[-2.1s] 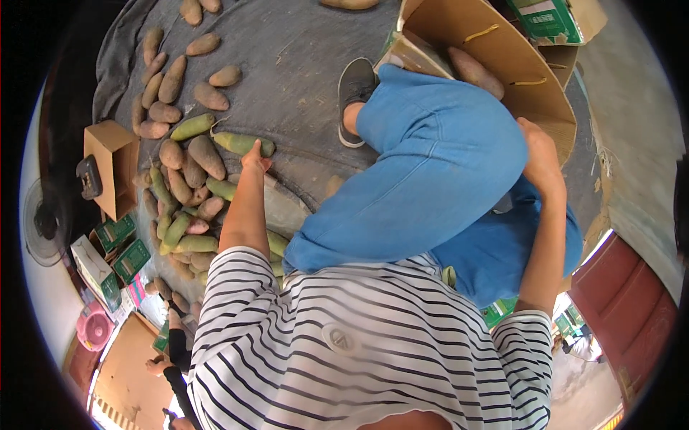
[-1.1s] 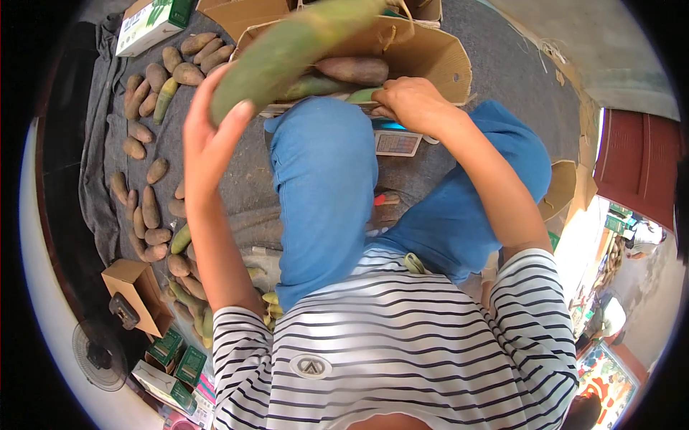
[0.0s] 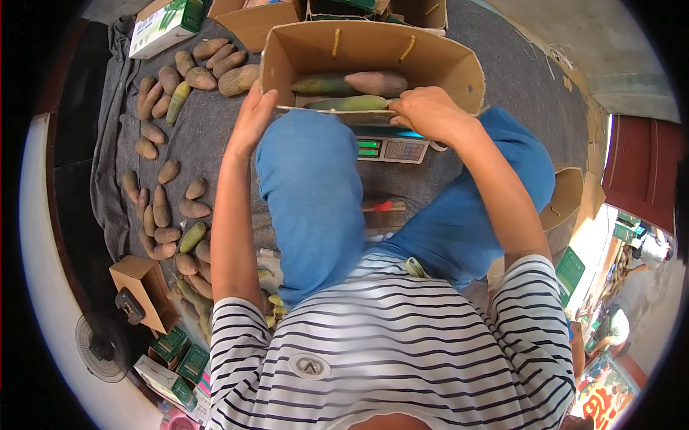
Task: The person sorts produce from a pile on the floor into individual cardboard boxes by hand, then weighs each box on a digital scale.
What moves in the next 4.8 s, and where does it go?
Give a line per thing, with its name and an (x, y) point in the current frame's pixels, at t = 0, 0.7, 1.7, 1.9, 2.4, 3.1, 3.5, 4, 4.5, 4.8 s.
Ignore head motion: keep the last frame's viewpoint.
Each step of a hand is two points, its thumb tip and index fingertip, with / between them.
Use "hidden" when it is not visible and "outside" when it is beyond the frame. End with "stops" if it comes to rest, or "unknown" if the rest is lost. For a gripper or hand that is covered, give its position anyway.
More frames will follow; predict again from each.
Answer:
open cardboard box with yellow handles: (371, 67) (383, 67) (355, 55) (361, 57) (367, 71) (383, 71) (358, 59) (369, 62) stops
green radish with root tail: hidden hidden (280, 320) (264, 296) (197, 191) hidden hidden (366, 90) stops
long green radish: hidden hidden hidden hidden hidden hidden hidden hidden (248, 250) (203, 116)
left hand: (272, 90)/(276, 76) (259, 281)/(253, 279) (282, 315)/(281, 315) (270, 296)/(269, 296) (153, 218)/(157, 199) (284, 291)/(275, 281) (307, 336)/(297, 323) (304, 341)/(294, 329) (238, 267)/(227, 257) (185, 178)/(161, 149)
right hand: (395, 123)/(399, 113) (406, 108)/(408, 93) (432, 96)/(427, 88) (426, 103)/(421, 93) (397, 111)/(404, 103) (401, 110)/(403, 99) (415, 102)/(407, 89) (405, 107)/(410, 97) (397, 115)/(404, 106) (392, 115)/(401, 108)

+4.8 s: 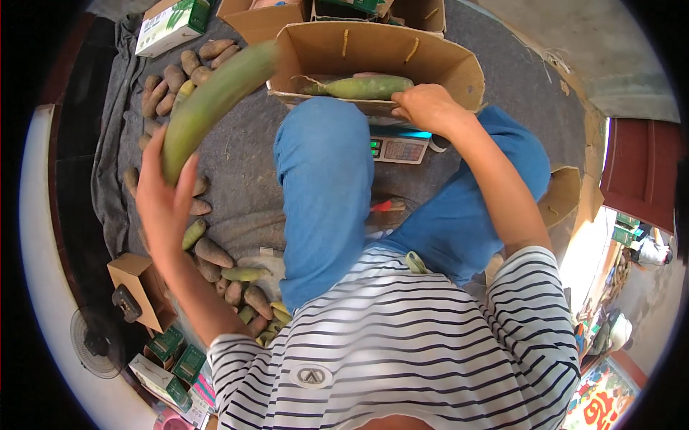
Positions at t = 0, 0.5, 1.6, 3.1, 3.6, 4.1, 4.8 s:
open cardboard box with yellow handles: (377, 67) (377, 67) (376, 85) (357, 50) (372, 54) (373, 67) (374, 66)
long green radish: (213, 105) (363, 64) stops
tapered green radish: (244, 274) (244, 274) (244, 274) (244, 274) (249, 268) (246, 231) (264, 28)
left hand: (194, 159)/(172, 130) (300, 187)/(266, 139) (246, 196)/(214, 154) (271, 265)/(269, 264) (266, 257)/(268, 258) (239, 250)/(244, 257) (181, 109)/(190, 121)
right hand: (396, 113)/(403, 107) (396, 114)/(404, 107) (403, 109)/(412, 100) (436, 97)/(429, 88) (423, 103)/(419, 89) (404, 106)/(411, 98) (397, 111)/(406, 104)

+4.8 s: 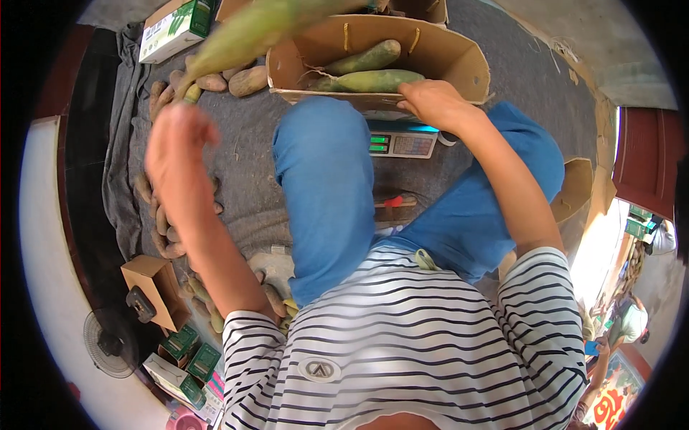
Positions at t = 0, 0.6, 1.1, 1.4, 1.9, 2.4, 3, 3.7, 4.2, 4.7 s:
open cardboard box with yellow handles: (377, 60) (380, 65) (377, 75) (376, 75) (373, 77) (398, 50) (395, 45) (380, 64) stops
plump light green radish: (315, 274) (315, 274) (315, 274) (315, 274) (315, 274) (315, 274) (324, 282) (207, 168) (194, 146) hidden
left hand: (180, 117)/(190, 127) (295, 147)/(266, 111) unknown
right hand: (402, 104)/(412, 97) (401, 100)/(412, 90) (416, 81)/(426, 73) (418, 93)/(429, 83) (416, 99)/(423, 89) (432, 100)/(429, 85) (444, 96)/(432, 85) (422, 107)/(425, 94) (428, 99)/(434, 83) (424, 101)/(423, 85)

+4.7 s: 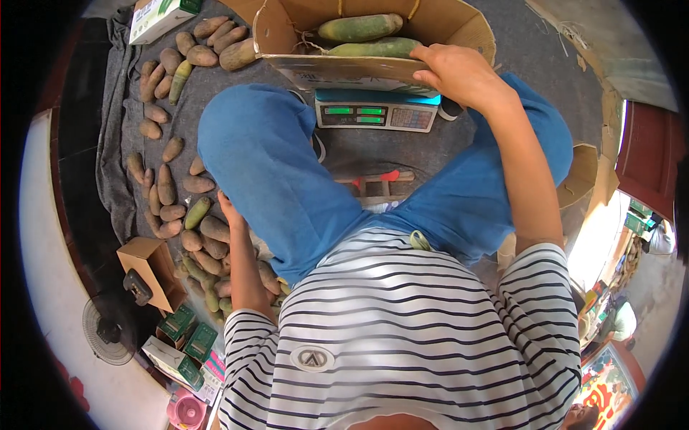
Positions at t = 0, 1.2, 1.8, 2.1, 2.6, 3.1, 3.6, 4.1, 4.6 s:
open cardboard box with yellow handles: (372, 39) (375, 34) (385, 39) (391, 36) (378, 33) (373, 33) (493, 62) (551, 108) (565, 105)
left hand: (238, 185)/(232, 181) (222, 117)/(198, 84) (300, 88)/(293, 65) (289, 71)/(280, 47) (262, 21)/(241, 21) (263, 27)/(259, 32) (396, 20)/(384, 27) (501, 112)/(491, 113) (364, 115)/(357, 104)
right hand: (420, 70)/(419, 54) (414, 74)/(418, 61) (538, 96)/(527, 82) (535, 84)/(517, 70) (492, 57)/(489, 65) (474, 59)/(476, 73) (559, 82)/(555, 88) (597, 115)/(597, 115) (509, 98)/(508, 97)

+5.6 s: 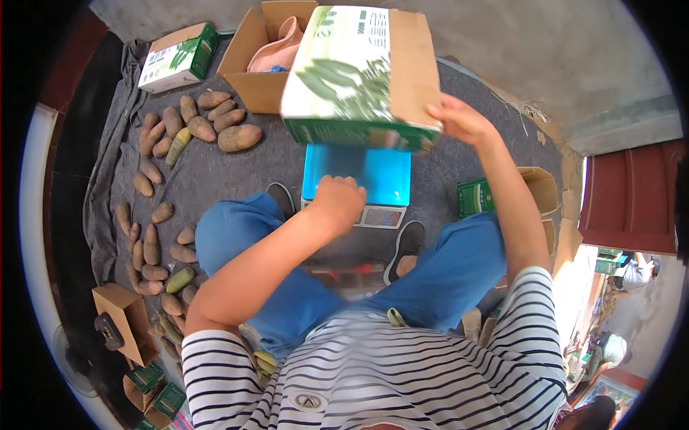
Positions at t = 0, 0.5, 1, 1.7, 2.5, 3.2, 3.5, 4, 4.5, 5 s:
green and white printed cardboard box: (361, 77) (355, 100) (351, 133) (362, 129) (344, 133) (351, 133) (360, 132) (360, 120) (350, 131) (338, 126)
plump light green radish: hidden hidden (197, 321) (197, 321) (224, 307) (220, 269) (204, 200) (329, 176) hidden hidden
left hand: (351, 214)/(347, 198) (350, 228)/(346, 214) (351, 227)/(353, 213) (282, 228)/(277, 208) (249, 312)/(245, 317) (226, 275)/(236, 275) (234, 219)/(212, 195) (361, 153)/(356, 131) (254, 277)/(251, 270) (258, 363)/(254, 366)
right hand: (421, 98)/(406, 89) (418, 161)/(416, 146) (390, 192)/(380, 164) (376, 185)/(376, 178) (373, 181)/(369, 174) (372, 186)/(375, 177) (372, 187)/(373, 177) (376, 187)/(373, 178) (380, 181)/(369, 170) (379, 177)/(375, 169)

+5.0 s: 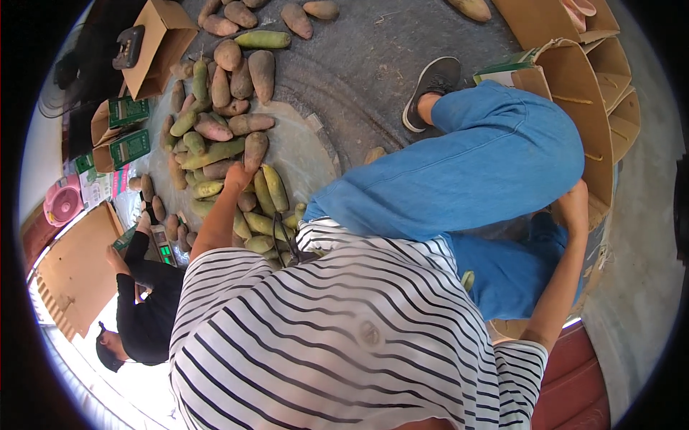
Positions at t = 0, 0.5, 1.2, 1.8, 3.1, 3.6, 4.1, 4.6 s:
green and white printed cardboard box: (560, 107) (568, 103) (563, 112) (569, 95) (570, 126) (563, 106) (569, 108) (563, 106)
brown oblong root vegetable: (255, 150) (260, 139) (326, 95) (629, 136) hidden hidden hidden hidden
left hand: (252, 171)/(244, 170) (266, 149)/(251, 136) (335, 115)/(315, 88) (627, 168)/(628, 114) (533, 70)/(534, 57) (238, 136)/(226, 132) (211, 136)/(206, 148) (204, 146)/(194, 155)

